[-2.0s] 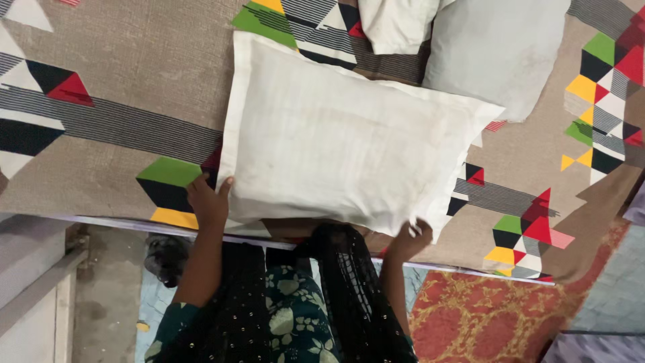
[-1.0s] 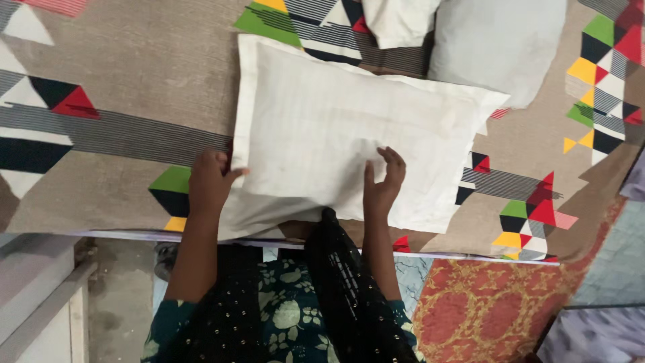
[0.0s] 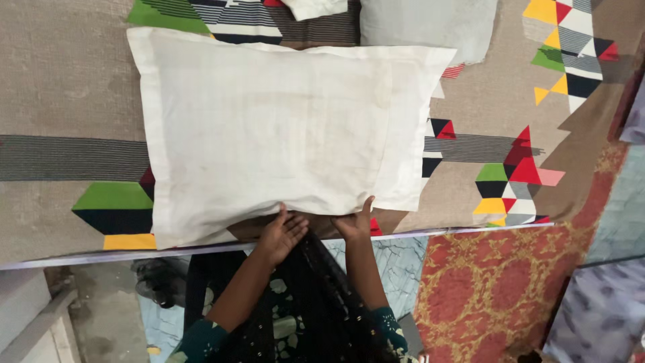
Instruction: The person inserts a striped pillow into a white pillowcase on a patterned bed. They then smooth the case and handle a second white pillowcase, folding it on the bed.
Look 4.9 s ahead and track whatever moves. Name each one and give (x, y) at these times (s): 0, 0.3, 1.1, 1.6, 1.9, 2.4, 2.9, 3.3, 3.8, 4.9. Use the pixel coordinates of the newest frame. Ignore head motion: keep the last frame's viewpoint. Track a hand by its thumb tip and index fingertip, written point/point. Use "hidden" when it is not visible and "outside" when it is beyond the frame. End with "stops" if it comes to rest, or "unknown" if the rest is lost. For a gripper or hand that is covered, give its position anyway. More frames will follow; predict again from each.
pillow in white flanged case: (287, 129) (292, 133) (299, 136) (283, 145) (214, 191) outside outside outside outside outside
left hand: (282, 206)/(295, 214) (243, 207)/(250, 207) (234, 202)/(239, 190) (234, 199)/(238, 190) (119, 253)/(134, 233) outside outside outside (15, 266)/outside outside
right hand: (373, 197)/(350, 193) (364, 195)/(353, 191) (383, 194)/(365, 187) (413, 176)/(418, 162) (374, 163)/(401, 132) outside (33, 172)/(36, 162) outside/(10, 225) (51, 244)/(70, 224) (182, 169)/(182, 167)

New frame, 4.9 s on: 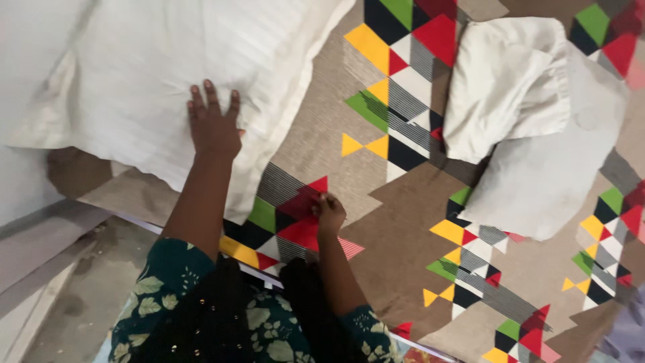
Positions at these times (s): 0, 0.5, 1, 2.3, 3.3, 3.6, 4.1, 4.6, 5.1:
pillow in white flanged case: (181, 61) (297, 319) stops
white pillowcase: (506, 81) (506, 81) (506, 81) (427, 171) (385, 196) (394, 193) (415, 264) (419, 290) (444, 299)
left hand: (243, 130)/(235, 93) (352, 242)/(347, 218) (354, 242)/(353, 225) (366, 249)/(361, 242) (379, 280)/(370, 269) (379, 294)/(378, 283) outside outside outside
right hand: (323, 196)/(322, 195) (400, 226)/(399, 224) (455, 198)/(462, 188) (385, 267)/(389, 259) (393, 264)/(392, 261) (420, 251)/(406, 253) (493, 309)/(477, 300) outside outside

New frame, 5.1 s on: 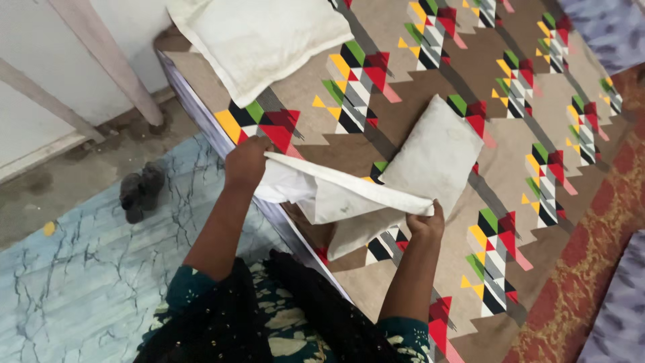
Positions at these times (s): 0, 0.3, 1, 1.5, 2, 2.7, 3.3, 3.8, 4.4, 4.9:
white pillowcase: (343, 197) (376, 203) (371, 164) (314, 124) (293, 105) (306, 117) (301, 110) (316, 90) (311, 99) (314, 110)
left hand: (264, 158)/(268, 153) (308, 175)/(313, 172) (316, 173)/(309, 168) (276, 141)/(269, 141) (262, 126)/(254, 127) (259, 160)/(256, 163) (273, 64)/(261, 51) (274, 29)/(273, 24) (305, 108)/(300, 99) (336, 156)/(340, 156)
right hand: (436, 198)/(425, 195) (479, 207)/(470, 204) (447, 92)/(451, 93) (324, 45)/(321, 41) (329, 125)/(331, 129) (362, 154)/(373, 154) (332, 119)/(341, 119) (370, 63)/(375, 60) (358, 144)/(369, 146) (357, 164)/(365, 163)

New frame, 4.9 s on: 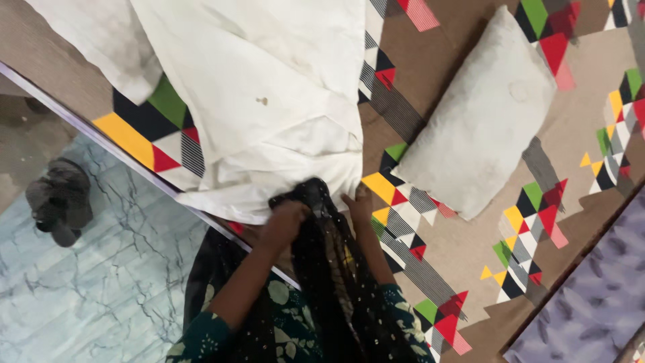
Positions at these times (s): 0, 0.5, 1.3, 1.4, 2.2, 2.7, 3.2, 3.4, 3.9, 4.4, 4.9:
white pillowcase: (270, 86) (299, 140) (309, 159) (306, 158) (309, 154) (322, 158) (314, 143) (312, 140) (266, 154) stops
bare stained grey pillow: (482, 119) (482, 119) (482, 119) (482, 119) (482, 119) (482, 119) (482, 119) (482, 119) (473, 130) (503, 130) (311, 187)
left hand: (302, 218)/(309, 212) (330, 268)/(330, 261) (315, 251)/(313, 243) (320, 254)/(315, 242) (242, 194)/(246, 182) (242, 215)/(247, 202) (281, 198)/(274, 177) (282, 204)/(272, 179) (278, 207)/(272, 185) (278, 205)/(269, 184) (245, 232)/(258, 220)
right hand: (340, 194)/(355, 185) (349, 196)/(354, 187) (400, 210)/(407, 209) (405, 213)/(415, 210) (297, 224)/(297, 201) (302, 215)/(301, 203) (318, 207)/(318, 196) (377, 194)/(381, 188) (433, 169)/(413, 174) (514, 180)/(511, 160) (383, 285)/(389, 278)

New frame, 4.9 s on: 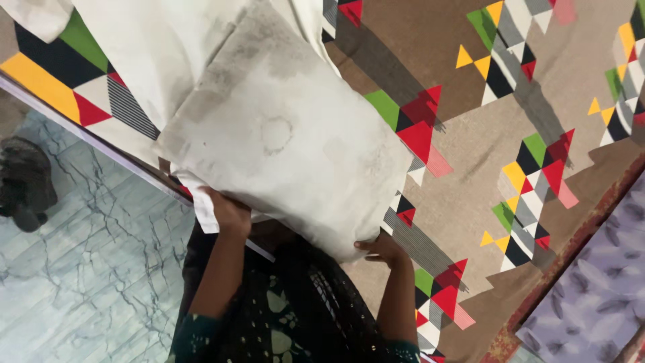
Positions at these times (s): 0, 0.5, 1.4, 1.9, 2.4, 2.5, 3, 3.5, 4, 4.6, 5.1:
white pillowcase: (171, 50) (171, 50) (171, 50) (201, 62) (206, 50) (208, 45) (218, 29) (200, 10) (184, 6) (170, 6) outside
bare stained grey pillow: (287, 136) (275, 140) (299, 204) (292, 213) (284, 200) (290, 203) (292, 197) (291, 189) (307, 168) (293, 146) (289, 136)
left hand: (205, 184)/(223, 171) (254, 165)/(240, 153) (246, 196)/(231, 192) (219, 160)/(221, 149) (206, 136)/(200, 132) (212, 138)/(213, 126) (244, 112)/(236, 106) (226, 134)/(218, 124) (216, 122)/(216, 109) (203, 125)/(203, 119) (234, 164)/(235, 148)
right hand: (361, 244)/(369, 237) (337, 112)/(381, 81) (359, 179)/(390, 143) (340, 163)/(369, 139) (341, 180)/(355, 147) (321, 174)/(334, 142) (294, 180)/(300, 152) (320, 127)/(348, 111) (373, 108)/(405, 103) (264, 172)/(280, 139) (270, 153)/(294, 137)

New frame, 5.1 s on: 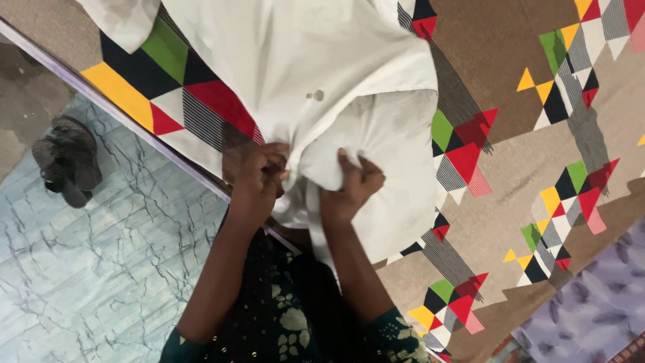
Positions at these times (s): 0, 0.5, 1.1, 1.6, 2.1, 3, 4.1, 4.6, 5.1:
white pillowcase: (302, 63) (280, 68) (266, 73) (319, 55) (318, 57) (287, 56) (308, 74) (287, 60) (295, 72)
bare stained grey pillow: (373, 161) (356, 161) (349, 177) (354, 177) (363, 162) (333, 168) (347, 200) (352, 179) (340, 199)
left hand: (285, 176)/(287, 161) (273, 144)/(277, 137) (384, 77)/(382, 70) (352, 154)/(355, 139) (281, 159)/(276, 136) (287, 175)/(278, 172) (386, 166)/(391, 147) (288, 182)/(292, 170) (347, 158)/(342, 139)
right hand: (315, 167)/(341, 153) (342, 148)/(355, 132) (358, 131)/(376, 118) (402, 104)/(415, 98) (289, 175)/(328, 149) (344, 154)/(357, 143) (404, 146)/(384, 133) (297, 185)/(337, 162) (371, 144)/(405, 139)

